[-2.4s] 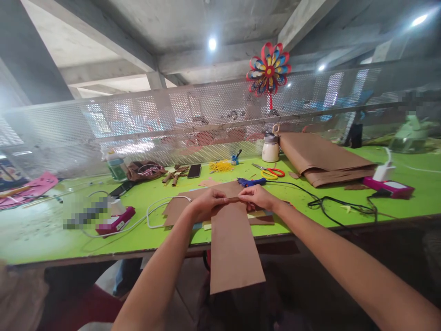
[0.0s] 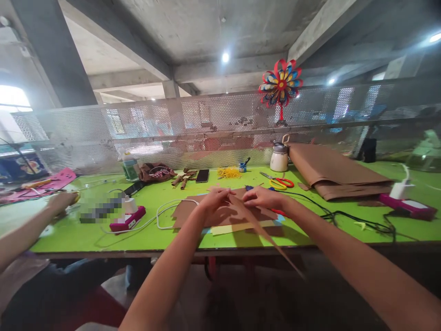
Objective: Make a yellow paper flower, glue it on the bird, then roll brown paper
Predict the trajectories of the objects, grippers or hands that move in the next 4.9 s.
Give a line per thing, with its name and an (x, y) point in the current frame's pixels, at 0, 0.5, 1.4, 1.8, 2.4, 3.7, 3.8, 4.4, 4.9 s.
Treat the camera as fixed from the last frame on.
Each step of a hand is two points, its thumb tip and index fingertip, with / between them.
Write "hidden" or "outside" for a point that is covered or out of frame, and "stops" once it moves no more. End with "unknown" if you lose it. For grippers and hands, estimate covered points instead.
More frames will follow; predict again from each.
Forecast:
brown paper strip: (256, 225) (242, 251) (250, 250) (247, 248) (249, 250) (245, 251) (247, 248) (249, 247) (251, 243)
left hand: (233, 192)/(236, 198) (239, 212)/(239, 213) (238, 211)/(238, 211) (234, 210)/(236, 212) (236, 211)/(235, 213) (229, 214)/(227, 216) unknown
right hand: (246, 207)/(242, 208) (245, 211)/(242, 211) (244, 211)/(244, 211) (248, 210)/(246, 212) (247, 213)/(247, 212) (248, 217)/(246, 216) (248, 214)/(245, 213) (249, 211)/(246, 211) (243, 202)/(249, 208)

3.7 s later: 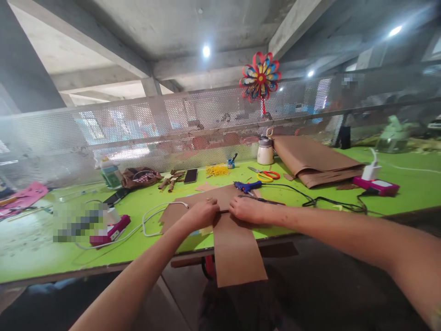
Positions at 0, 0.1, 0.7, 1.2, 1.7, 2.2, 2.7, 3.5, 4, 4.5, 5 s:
brown paper strip: (236, 246) (238, 244) (239, 243) (241, 239) (244, 239) (242, 238) (245, 239) (239, 229) (233, 223) (235, 218) (239, 243)
right hand: (237, 213)/(235, 212) (236, 211)/(234, 209) (238, 207)/(234, 207) (231, 199)/(238, 204) (235, 199)/(240, 203) (235, 198)/(244, 204) (235, 200)/(239, 204) (241, 185)/(237, 188) (237, 201)/(234, 201) (237, 210)/(235, 213) (235, 211)/(234, 212)

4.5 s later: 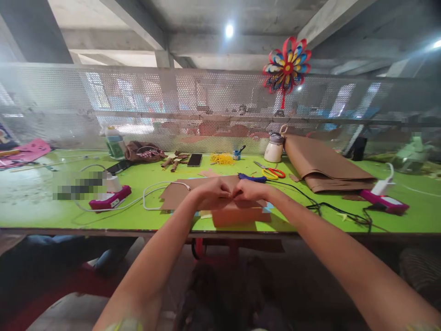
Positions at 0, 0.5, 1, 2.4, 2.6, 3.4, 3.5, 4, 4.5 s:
brown paper strip: (234, 209) (235, 233) (233, 235) (233, 233) (234, 231) (234, 233) (237, 231) (245, 225) (245, 228)
left hand: (231, 197)/(229, 199) (228, 201)/(229, 202) (226, 201)/(226, 202) (219, 206)/(222, 208) unknown
right hand: (238, 201)/(236, 204) (236, 202)/(234, 202) (240, 202)/(240, 203) (240, 207)/(239, 207) (242, 206)/(240, 206) (242, 193)/(238, 188) (241, 189)/(237, 181) (238, 187)/(237, 191) (237, 189)/(237, 191)

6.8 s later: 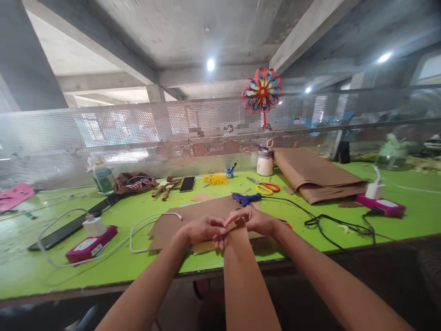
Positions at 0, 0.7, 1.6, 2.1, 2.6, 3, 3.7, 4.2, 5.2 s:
brown paper strip: (244, 276) (251, 247) (228, 263) (234, 260) (234, 259) (231, 257) (233, 256) (236, 257) (239, 256)
left hand: (229, 231)/(229, 237) (222, 213)/(225, 216) (222, 224)/(222, 227) (222, 225)/(224, 224) (223, 225)/(223, 225) (222, 224)/(223, 225) (216, 227)/(219, 229) (216, 227)/(219, 229) (230, 218)/(232, 222)
right hand: (238, 233)/(228, 228) (232, 220)/(228, 220) (228, 224)/(225, 224) (233, 224)/(232, 224) (234, 223)/(233, 223) (231, 224)/(231, 225) (242, 225)/(240, 227) (241, 227)/(238, 227) (231, 214)/(232, 219)

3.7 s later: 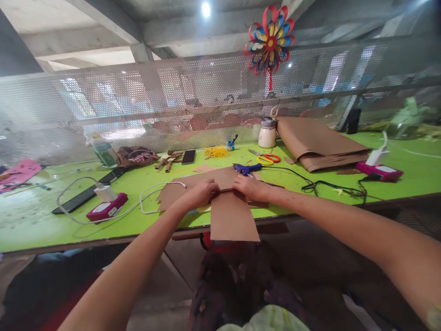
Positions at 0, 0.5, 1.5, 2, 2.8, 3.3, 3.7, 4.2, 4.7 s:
brown paper strip: (232, 215) (234, 216) (237, 214) (237, 216) (239, 212) (244, 216) (225, 190) (233, 217) (231, 218)
left hand: (216, 192)/(219, 195) (216, 193)/(219, 194) (229, 184)/(230, 188) (229, 187)/(225, 192) (226, 186)/(220, 195) (229, 189)/(232, 192) (226, 185)/(231, 186) (224, 190)/(224, 193) (224, 193)/(223, 194)
right hand: (240, 190)/(238, 192) (239, 192)/(236, 193) (230, 181)/(231, 185) (232, 183)/(240, 189) (235, 177)/(240, 182) (236, 191)/(227, 187) (235, 183)/(229, 187) (228, 192)/(231, 195) (230, 192)/(229, 193)

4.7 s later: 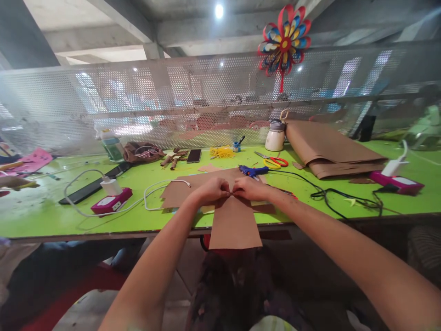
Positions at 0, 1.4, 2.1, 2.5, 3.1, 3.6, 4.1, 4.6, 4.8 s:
brown paper strip: (234, 221) (236, 221) (234, 216) (231, 217) (229, 218) (230, 217) (232, 217) (232, 217) (235, 211)
left hand: (229, 195)/(228, 195) (227, 193)/(224, 195) (228, 191)/(228, 192) (230, 190)/(230, 191) (228, 190)/(227, 192) (220, 192)/(221, 195) (218, 194)/(220, 197) (225, 184)/(226, 188) (232, 182)/(226, 190)
right hand: (235, 194)/(234, 195) (236, 197)/(239, 193) (235, 191)/(237, 192) (232, 191)/(233, 188) (233, 192)/(232, 191) (239, 194)/(237, 193) (242, 193)/(240, 194) (242, 190)/(233, 186) (243, 186)/(238, 187)

